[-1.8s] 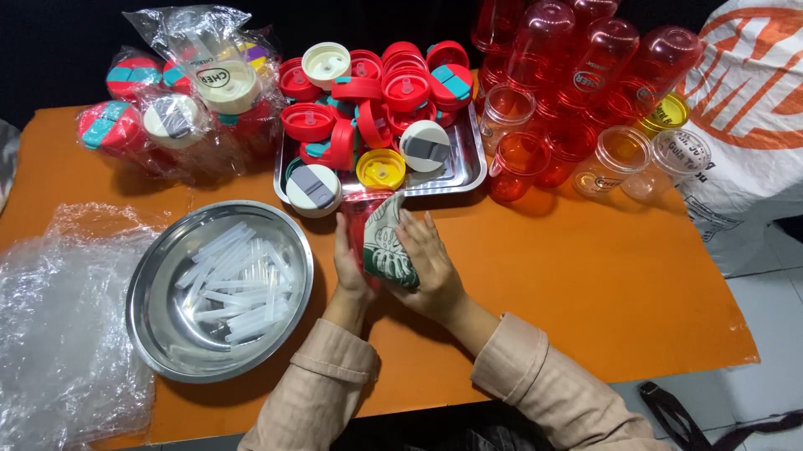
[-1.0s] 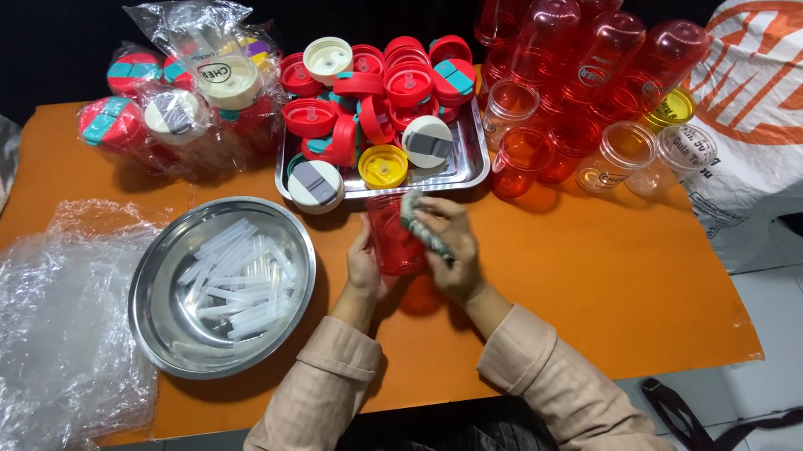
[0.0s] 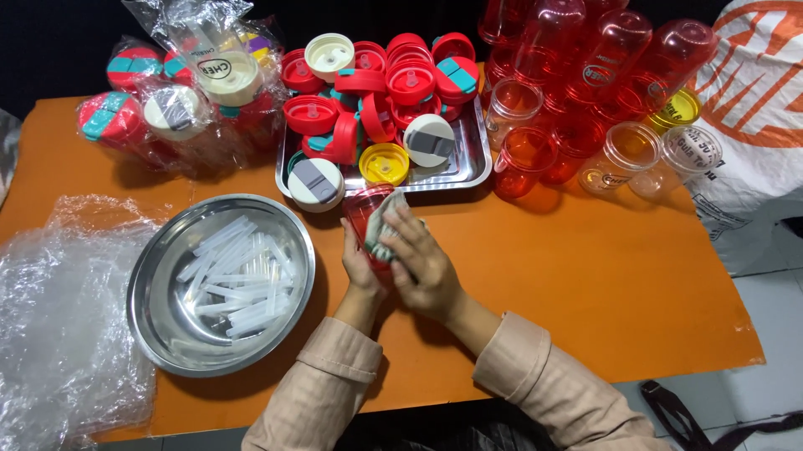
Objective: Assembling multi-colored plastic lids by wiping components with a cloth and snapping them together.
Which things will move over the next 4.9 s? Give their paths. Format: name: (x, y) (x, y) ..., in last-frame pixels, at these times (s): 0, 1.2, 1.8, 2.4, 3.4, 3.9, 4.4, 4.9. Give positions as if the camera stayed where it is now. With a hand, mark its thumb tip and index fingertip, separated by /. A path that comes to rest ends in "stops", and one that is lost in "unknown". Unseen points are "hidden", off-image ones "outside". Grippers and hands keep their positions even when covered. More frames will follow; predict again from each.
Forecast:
translucent red plastic tumbler: (370, 225) (376, 231) (397, 221) (373, 226) (385, 220) (404, 238) stops
green and white patterned cloth: (383, 227) (397, 221) (431, 207) (400, 216) (410, 219) (430, 206) (421, 209) (417, 213)
left hand: (345, 215)/(385, 196) (348, 209)/(391, 191) (367, 207)/(406, 200) (337, 202)/(395, 191) (376, 220)/(391, 198) (411, 233)/(400, 204) (417, 230)/(394, 212) (404, 234)/(384, 204)
right hand: (394, 262)/(380, 237) (407, 259)/(390, 224) (438, 235)/(434, 197) (406, 244)/(392, 226) (417, 242)/(408, 230) (429, 221)/(425, 214) (421, 219)/(418, 218) (405, 225)/(405, 223)

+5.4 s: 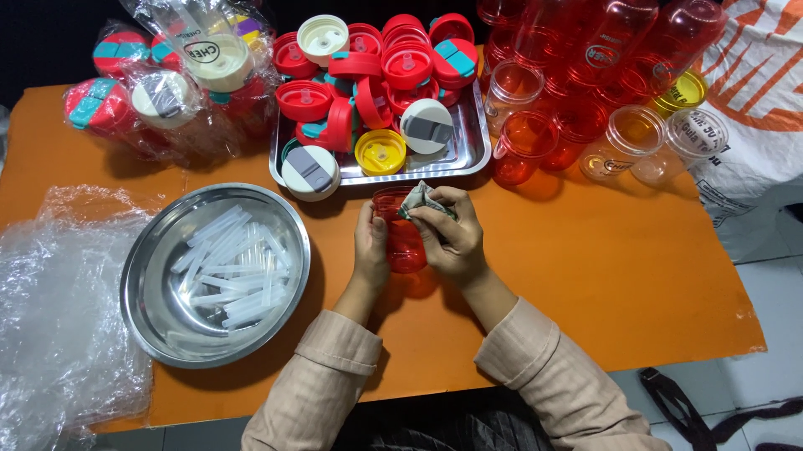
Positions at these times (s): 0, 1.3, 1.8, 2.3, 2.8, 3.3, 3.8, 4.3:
left hand: (379, 216)/(393, 201) (377, 220)/(392, 194) (370, 207)/(404, 196) (386, 215)/(383, 184) (372, 212)/(398, 193) (370, 213)/(408, 192) (385, 217)/(396, 190) (410, 236)/(406, 193)
right hand: (417, 215)/(412, 212) (423, 220)/(414, 218) (428, 211)/(419, 209) (429, 209)/(422, 209) (427, 206)/(420, 206) (443, 205)/(436, 203) (426, 207)/(420, 203) (435, 209)/(430, 205)

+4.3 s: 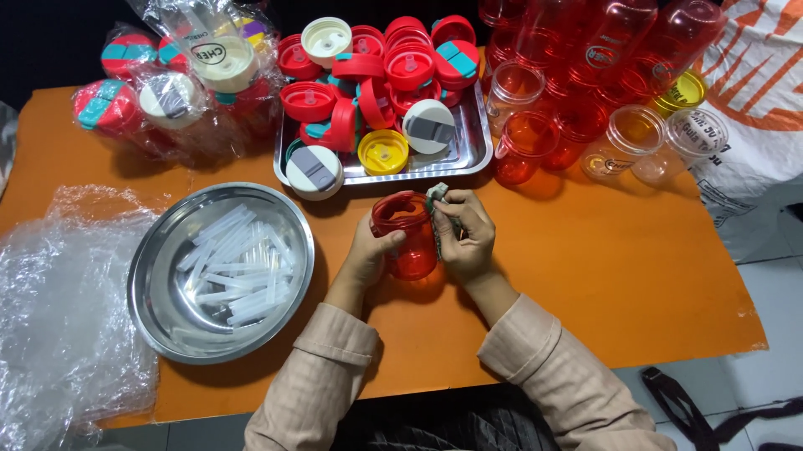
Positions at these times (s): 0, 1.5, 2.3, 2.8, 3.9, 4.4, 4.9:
translucent red plastic tumbler: (405, 234) (400, 222) (428, 228) (421, 214) (431, 219) (395, 212) (383, 212)
green and white patterned cloth: (437, 202) (438, 205) (445, 193) (456, 197) (446, 182) (403, 214) (381, 240)
left hand: (413, 234)/(409, 192) (364, 197)/(400, 189) (395, 216)/(420, 201) (392, 213)/(412, 187) (439, 246)/(414, 203) (431, 238)/(389, 191) (409, 223)/(359, 183)
right hand: (438, 208)/(432, 204) (440, 221)/(436, 194) (419, 259)/(440, 189) (446, 214)/(453, 185) (432, 218)/(452, 174) (407, 241)/(400, 223) (398, 241)/(379, 236)

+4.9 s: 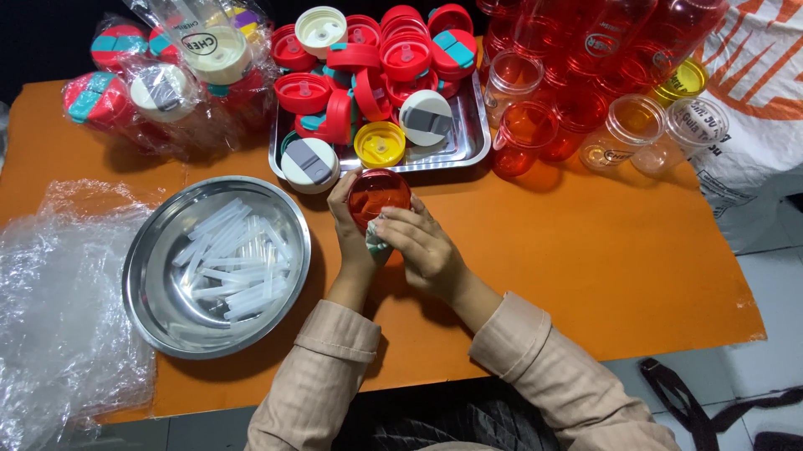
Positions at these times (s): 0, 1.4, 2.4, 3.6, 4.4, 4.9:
translucent red plastic tumbler: (379, 207) (406, 205) (380, 199) (399, 197) (389, 200) (390, 202)
green and white patterned cloth: (376, 236) (442, 216) (407, 234) (423, 225) (403, 196) (403, 197)
left hand: (405, 218)/(353, 178) (381, 211)/(383, 177) (330, 190)/(382, 184) (412, 213)/(376, 184) (362, 196)/(401, 181) (374, 199)/(386, 168)
right hand: (394, 236)/(374, 232) (454, 195)/(441, 167) (420, 217)/(401, 208) (431, 212)/(417, 203) (409, 220)/(401, 200) (410, 221)/(398, 189)

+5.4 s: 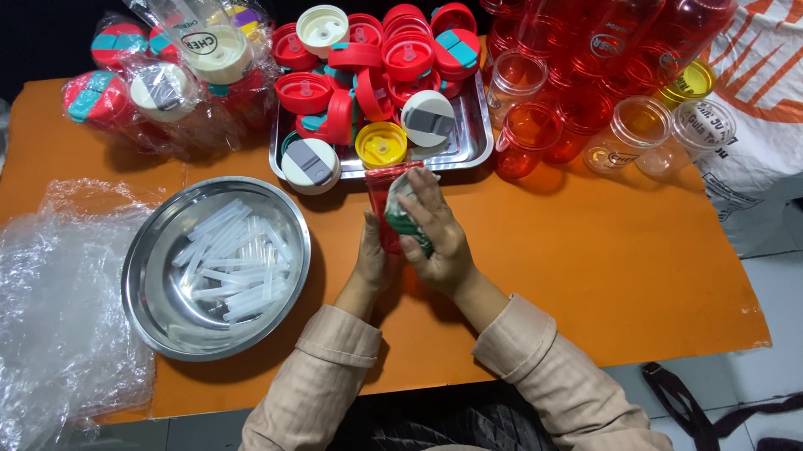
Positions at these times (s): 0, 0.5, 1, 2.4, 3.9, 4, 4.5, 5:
translucent red plastic tumbler: (388, 207) (385, 202) (366, 198) (398, 227) (361, 196) (358, 196) (363, 201) (370, 199)
green and white patterned cloth: (404, 212) (403, 221) (386, 226) (453, 247) (393, 218) (398, 218) (411, 212) (409, 232)
left hand: (358, 201)/(390, 176) (365, 200)/(392, 182) (336, 200)/(381, 177) (396, 242)/(398, 199) (331, 191)/(379, 178) (328, 191)/(377, 180) (329, 185)/(376, 180) (345, 193)/(380, 184)
right hand: (400, 238)/(396, 195) (388, 244)/(397, 202) (370, 247)/(378, 204) (429, 201)/(418, 203) (403, 232)/(389, 197) (410, 227)/(389, 198) (406, 227)/(394, 202) (401, 244)/(400, 211)

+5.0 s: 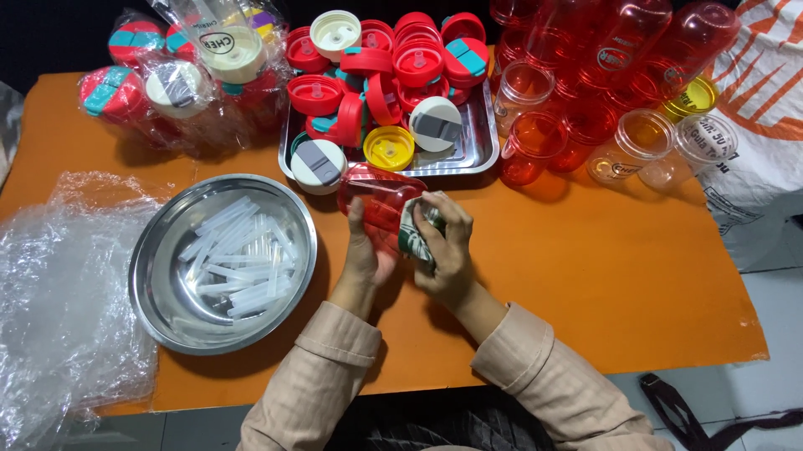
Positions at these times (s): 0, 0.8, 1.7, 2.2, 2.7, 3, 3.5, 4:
translucent red plastic tumbler: (379, 199) (410, 210) (394, 198) (382, 194) (386, 214) (399, 228) (419, 213) (408, 208)
green and white patterned cloth: (418, 232) (437, 219) (422, 221) (411, 232) (415, 235) (433, 241) (457, 226) (436, 235)
left hand: (356, 192)/(390, 185) (437, 241)/(393, 173) (377, 211)/(375, 186) (342, 198)/(355, 184) (345, 193)/(381, 187) (373, 195)/(417, 210) (391, 229)/(405, 175) (436, 246)/(398, 190)
right hand: (410, 243)/(409, 211) (441, 211)/(426, 199) (434, 224)/(413, 207) (421, 232)/(401, 216) (427, 229)/(412, 211) (435, 224)/(422, 208) (460, 218)/(452, 195) (442, 229)/(429, 212)

